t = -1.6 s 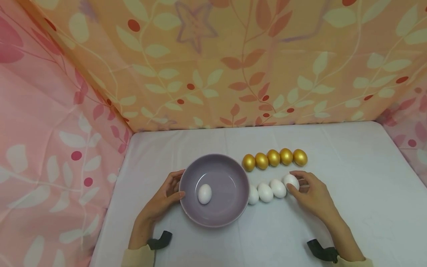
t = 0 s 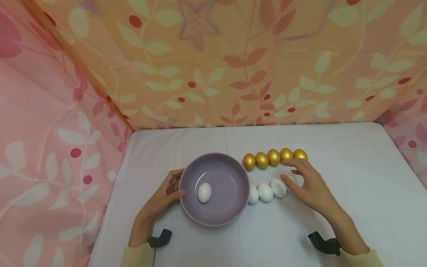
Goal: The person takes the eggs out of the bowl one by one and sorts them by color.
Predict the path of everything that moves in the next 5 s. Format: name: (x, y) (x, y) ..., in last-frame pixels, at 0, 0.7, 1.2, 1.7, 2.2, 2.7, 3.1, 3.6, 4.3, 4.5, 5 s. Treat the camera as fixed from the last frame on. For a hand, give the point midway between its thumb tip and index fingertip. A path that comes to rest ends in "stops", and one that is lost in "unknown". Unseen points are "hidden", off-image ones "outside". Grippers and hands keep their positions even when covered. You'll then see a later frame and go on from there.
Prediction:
white egg: (205, 193) (205, 193) (205, 193) (205, 193) (203, 195) (201, 192) (207, 188) (209, 184) (225, 174) (234, 170) (256, 166)
right hand: (282, 172) (252, 172) (228, 171) (206, 187) (202, 198) (201, 195) (206, 191) (208, 188) (220, 177) (231, 173) (253, 168)

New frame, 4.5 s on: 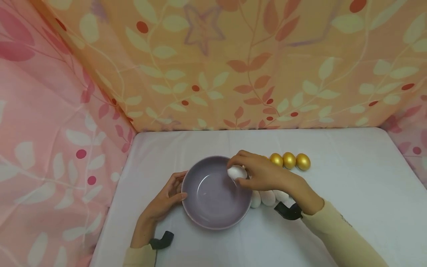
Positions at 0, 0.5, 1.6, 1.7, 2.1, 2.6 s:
white egg: (237, 173) (259, 169) (301, 179) (304, 180) (309, 183) (308, 186)
right hand: (233, 176) (256, 171) (300, 178) (303, 179) (307, 180) (306, 183)

